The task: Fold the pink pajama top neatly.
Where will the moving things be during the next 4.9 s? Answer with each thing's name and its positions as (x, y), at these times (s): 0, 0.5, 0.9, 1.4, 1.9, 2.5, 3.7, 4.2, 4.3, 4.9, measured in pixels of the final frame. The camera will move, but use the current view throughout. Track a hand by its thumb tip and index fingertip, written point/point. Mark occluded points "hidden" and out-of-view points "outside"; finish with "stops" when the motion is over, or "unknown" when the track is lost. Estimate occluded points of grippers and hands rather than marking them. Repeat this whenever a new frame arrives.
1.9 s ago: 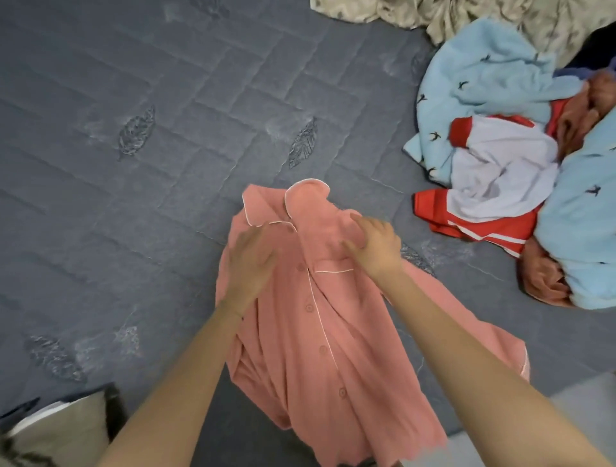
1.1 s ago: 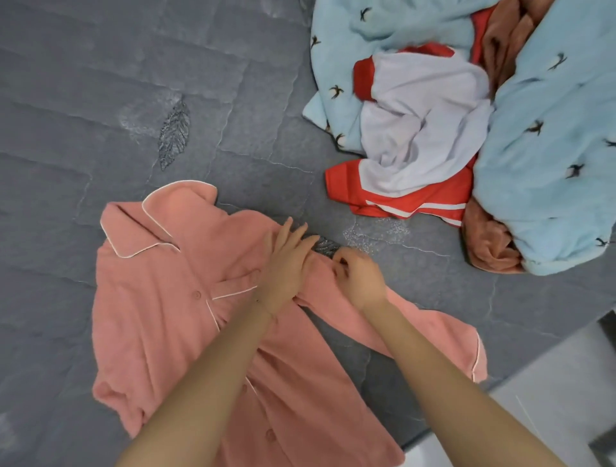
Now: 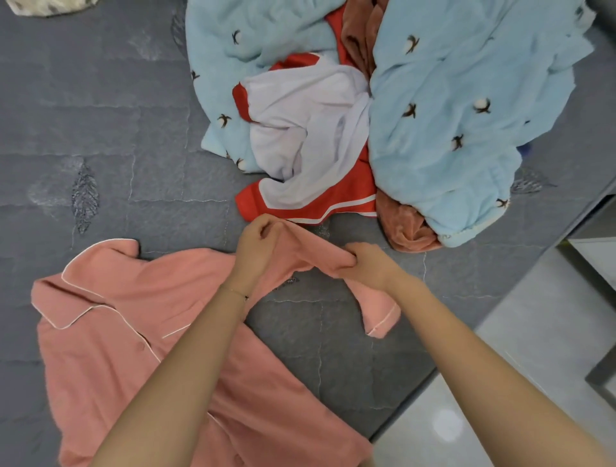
pink pajama top: (178, 380) (184, 370) (158, 380) (165, 410) (148, 427) (134, 426) (100, 448) outside outside outside
left hand: (277, 226)/(284, 230) (297, 218)/(305, 222) (237, 260)/(231, 232) (114, 389)/(84, 371) outside/(38, 466) outside outside outside outside outside
right hand: (333, 271)/(341, 267) (389, 204)/(408, 213) (322, 238)/(326, 213) (166, 343)/(161, 300) (101, 436)/(93, 387) (29, 466)/(27, 448) outside outside outside outside

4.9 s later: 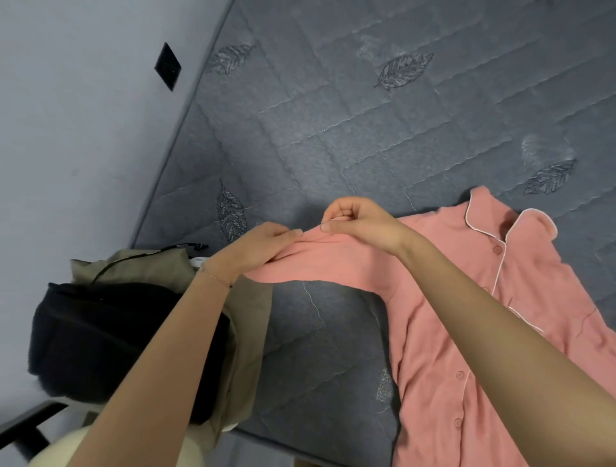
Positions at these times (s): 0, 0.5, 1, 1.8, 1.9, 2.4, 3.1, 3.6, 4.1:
pink pajama top: (481, 337) (466, 340) (481, 330) (488, 350) (486, 349) (487, 354) (495, 374) (496, 386) (501, 388)
left hand: (303, 231)/(282, 251) (236, 218)/(227, 225) (274, 238)/(269, 210) (409, 362)/(388, 336) (405, 365)/(389, 345) (412, 388)/(417, 398) (391, 428)/(394, 444) (361, 452)/outside (378, 456)/(356, 422)
right hand: (321, 230)/(324, 225) (318, 207)/(311, 203) (321, 244)/(332, 210) (461, 381)/(480, 345) (458, 392)/(476, 355) (490, 456)/(531, 434) outside outside outside/(505, 456)

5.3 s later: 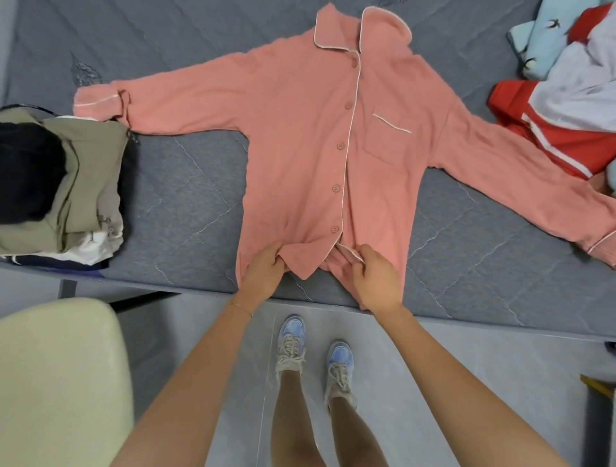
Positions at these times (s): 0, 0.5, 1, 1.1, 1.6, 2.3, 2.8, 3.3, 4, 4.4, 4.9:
pink pajama top: (337, 154) (336, 153) (337, 150) (337, 151) (338, 154) (336, 158) (336, 158) (321, 142) (316, 124) (333, 132) (348, 136)
left hand: (278, 257)/(289, 255) (303, 292)/(316, 274) (311, 259)/(312, 261) (308, 255)/(309, 263) (320, 271)/(317, 245) (262, 167)/(248, 128) (174, 108)/(154, 73) (121, 120)/(92, 97) (190, 59)/(195, 65) (302, 69)/(313, 68) (358, 112)/(356, 88)
right hand: (361, 262)/(356, 255) (349, 299)/(346, 274) (358, 277)/(356, 273) (359, 277)/(358, 278) (352, 275)/(359, 254) (297, 165)/(313, 123) (214, 100)/(232, 62) (162, 92)/(178, 59) (189, 95)/(204, 66) (307, 97)/(299, 82) (419, 95)/(425, 96)

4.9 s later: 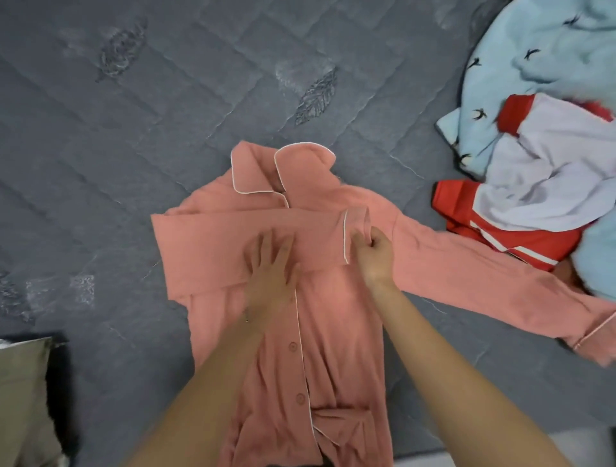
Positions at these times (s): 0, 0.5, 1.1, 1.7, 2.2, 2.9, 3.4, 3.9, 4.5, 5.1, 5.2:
pink pajama top: (289, 306) (305, 308) (345, 327) (374, 327) (345, 316) (291, 306) (282, 305) (285, 315) (288, 330) stops
left hand: (296, 262)/(288, 233) (340, 274)/(339, 242) (450, 287)/(465, 253) (490, 299)/(501, 267) (481, 282)/(472, 268) (208, 230)/(208, 248) (197, 264)/(177, 245) (262, 388)/(254, 352) (275, 462)/(277, 452) (246, 461)/(243, 441) (238, 462)/(215, 438)
right hand: (357, 235)/(361, 247) (375, 266)/(390, 235) (497, 304)/(532, 271) (593, 319)/(588, 303) (462, 259)/(457, 262) (308, 260)/(308, 227) (294, 271)/(302, 236) (320, 386)/(325, 344) (341, 454)/outside (342, 457)/(350, 426) (347, 454)/(368, 416)

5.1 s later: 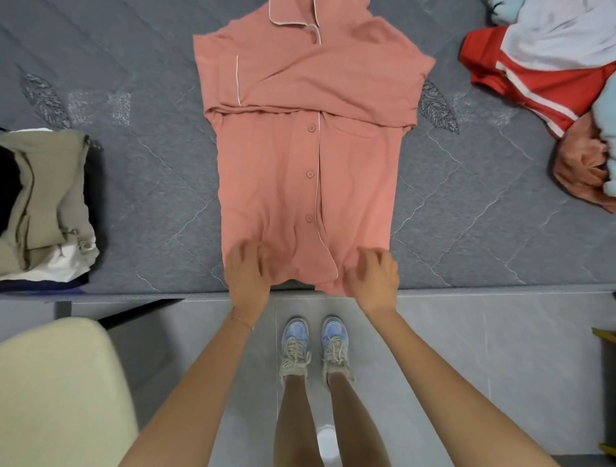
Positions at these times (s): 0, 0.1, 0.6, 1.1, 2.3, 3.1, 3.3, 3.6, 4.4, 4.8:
pink pajama top: (310, 140) (309, 140) (309, 136) (309, 106) (303, 46) (306, 57) (305, 55) (304, 53) (298, 108) (299, 118)
left hand: (261, 258)/(259, 247) (253, 262)/(234, 242) (264, 264)/(265, 261) (254, 137)/(242, 126) outside (254, 45)/(232, 23) (230, 67)/(198, 63) (240, 70)/(218, 70) (237, 119)/(215, 100) (241, 59)/(250, 50)
right hand: (350, 268)/(359, 248) (354, 270)/(376, 243) (348, 265)/(347, 265) (367, 157)/(367, 157) outside (364, 41)/(396, 26) (371, 53)/(415, 51) (363, 70)/(406, 66) (354, 108)/(390, 90) (367, 46)/(375, 55)

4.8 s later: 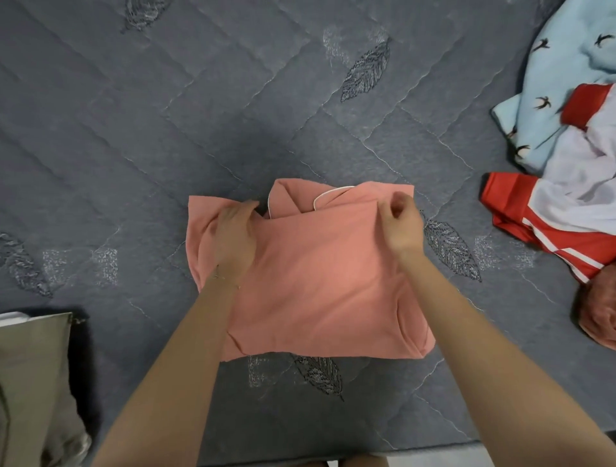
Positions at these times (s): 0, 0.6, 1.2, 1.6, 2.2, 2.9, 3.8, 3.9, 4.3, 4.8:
pink pajama top: (310, 274) (307, 269) (308, 271) (305, 271) (245, 280) (237, 271) (213, 299) (211, 299) (200, 314) (63, 415)
left hand: (244, 219)/(253, 201) (223, 197)/(230, 199) (326, 275)/(325, 243) (332, 287)/(322, 248) (181, 320)/(217, 296) (201, 343)/(198, 340) (150, 334)/(164, 342) (161, 332)/(164, 336) (168, 342)/(157, 330) outside
right hand: (384, 200)/(391, 199) (380, 191)/(382, 198) (375, 239)/(416, 225) (375, 265)/(391, 254) (225, 271)/(225, 243) (261, 270)/(297, 232) (277, 281)/(341, 243) (255, 283)/(310, 235) (223, 298)/(247, 292) (136, 347)/(165, 329)

